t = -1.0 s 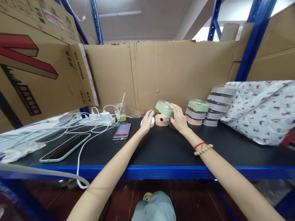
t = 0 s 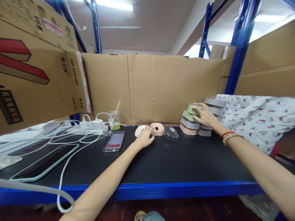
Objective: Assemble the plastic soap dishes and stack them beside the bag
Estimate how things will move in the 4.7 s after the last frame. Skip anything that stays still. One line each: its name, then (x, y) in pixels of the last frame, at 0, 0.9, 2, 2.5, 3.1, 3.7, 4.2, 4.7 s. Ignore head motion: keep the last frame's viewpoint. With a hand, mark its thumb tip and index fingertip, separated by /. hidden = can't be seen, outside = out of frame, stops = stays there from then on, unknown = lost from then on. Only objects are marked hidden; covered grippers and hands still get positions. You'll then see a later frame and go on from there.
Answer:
pink soap dish shell: (157, 129) (154, 129) (166, 130) (160, 126) (151, 129) (153, 134) (150, 134) (154, 136)
clear plastic lid: (171, 133) (171, 133) (171, 133) (171, 133) (171, 133) (171, 133) (174, 135) (153, 132)
left hand: (152, 137)/(154, 130) (139, 135)/(138, 131) (139, 132)/(137, 128) unknown
right hand: (193, 114)/(190, 110) (152, 136)/(152, 134) (151, 134)/(155, 129) (154, 132)/(155, 129) (151, 125)/(156, 122) (157, 120)/(159, 129) (160, 133)/(166, 127) (153, 130)/(152, 127)

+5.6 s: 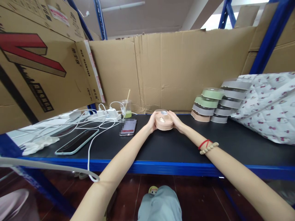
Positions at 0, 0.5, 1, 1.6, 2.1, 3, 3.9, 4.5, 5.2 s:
pink soap dish shell: (164, 122) (164, 124) (161, 119) (182, 115) (186, 114) (166, 120) (164, 121) (166, 119) (171, 117)
clear plastic lid: (163, 116) (164, 117) (160, 114) (183, 112) (177, 113) (165, 116) (185, 118) stops
right hand: (165, 112)/(165, 111) (164, 114)/(162, 116) (164, 113)/(162, 115) (181, 119)/(187, 113) (178, 121)/(178, 116) (162, 124)/(164, 115) (178, 120)/(180, 115) (161, 124)/(163, 120) (166, 119)/(169, 118)

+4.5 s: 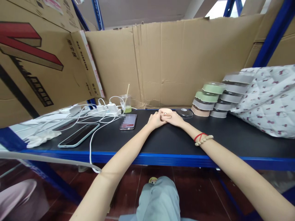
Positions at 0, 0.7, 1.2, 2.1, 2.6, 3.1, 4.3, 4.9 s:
green soap dish shell: (213, 89) (213, 89) (213, 89) (208, 86) (156, 100) (153, 106) stops
pink soap dish shell: (166, 114) (170, 112) (172, 111) stops
clear plastic lid: (214, 85) (214, 85) (214, 85) (209, 82) (157, 95) (164, 98) (186, 110) (187, 109)
left hand: (165, 122)/(162, 113) (161, 118)/(158, 115) (156, 117)/(154, 115) (157, 117)/(156, 114) (149, 101)/(151, 102) (147, 100)/(158, 103) (145, 102)/(157, 106) (149, 101)/(161, 106)
right hand: (160, 118)/(163, 115) (166, 113)/(169, 113) (170, 115)/(171, 111) (203, 89)/(208, 83) (156, 102)/(161, 96) (165, 100)/(166, 99) (180, 110)/(182, 108) (150, 112)/(152, 106)

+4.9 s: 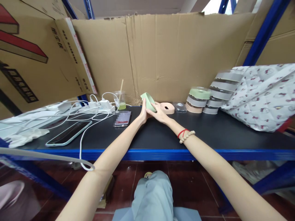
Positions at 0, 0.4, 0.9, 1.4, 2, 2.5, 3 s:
green soap dish shell: (149, 103) (161, 97) (167, 104) stops
left hand: (144, 98)/(156, 102) (139, 97)/(152, 101) (155, 106)/(155, 104) (150, 103)/(149, 105) (147, 101)/(149, 105) (150, 106)/(149, 105) (150, 108)/(150, 107)
right hand: (145, 109)/(147, 102) (159, 98)/(157, 100) (164, 108)/(165, 104) (163, 104)/(163, 101) (150, 111)/(147, 109) (154, 110)/(149, 111) (154, 109)/(148, 109)

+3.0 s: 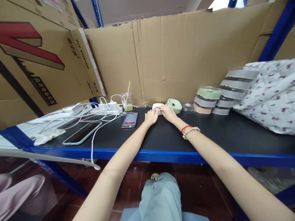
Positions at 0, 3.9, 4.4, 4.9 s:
green soap dish shell: (174, 106) (177, 101) (171, 98) (171, 102)
left hand: (157, 109)/(157, 108) (194, 140)/(192, 134) (167, 112)/(165, 106) (165, 116)/(163, 109)
right hand: (160, 110)/(155, 110) (171, 112)/(172, 107) (169, 111)/(168, 105) (173, 104)/(175, 95)

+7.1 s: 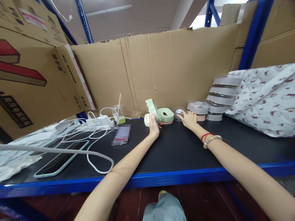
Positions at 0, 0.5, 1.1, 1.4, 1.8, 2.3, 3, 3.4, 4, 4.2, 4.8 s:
green soap dish shell: (153, 110) (157, 107) (158, 109) (162, 107) (168, 107) (165, 113) stops
cream soap dish base: hidden hidden (155, 106) (149, 109) (145, 117) (149, 117) (150, 117) (151, 116) (151, 116) (153, 115) (150, 117)
left hand: (151, 112)/(156, 115) (157, 111)/(158, 109) (153, 110)/(160, 112) (143, 110)/(154, 112) (141, 113)/(145, 114) (150, 114)/(149, 118) (154, 125)/(147, 117) (153, 123)/(147, 118) (150, 119)/(148, 116) (152, 117)/(151, 115) (172, 128)/(173, 128)
right hand: (176, 114)/(181, 111) (157, 114)/(153, 112) (160, 111)/(156, 112) (163, 109)/(161, 110) (165, 112)/(168, 112) (164, 119)/(168, 113) (166, 122)/(164, 114) (167, 118)/(163, 114) (168, 115)/(165, 112) (180, 110)/(181, 104) (189, 110)/(197, 104)

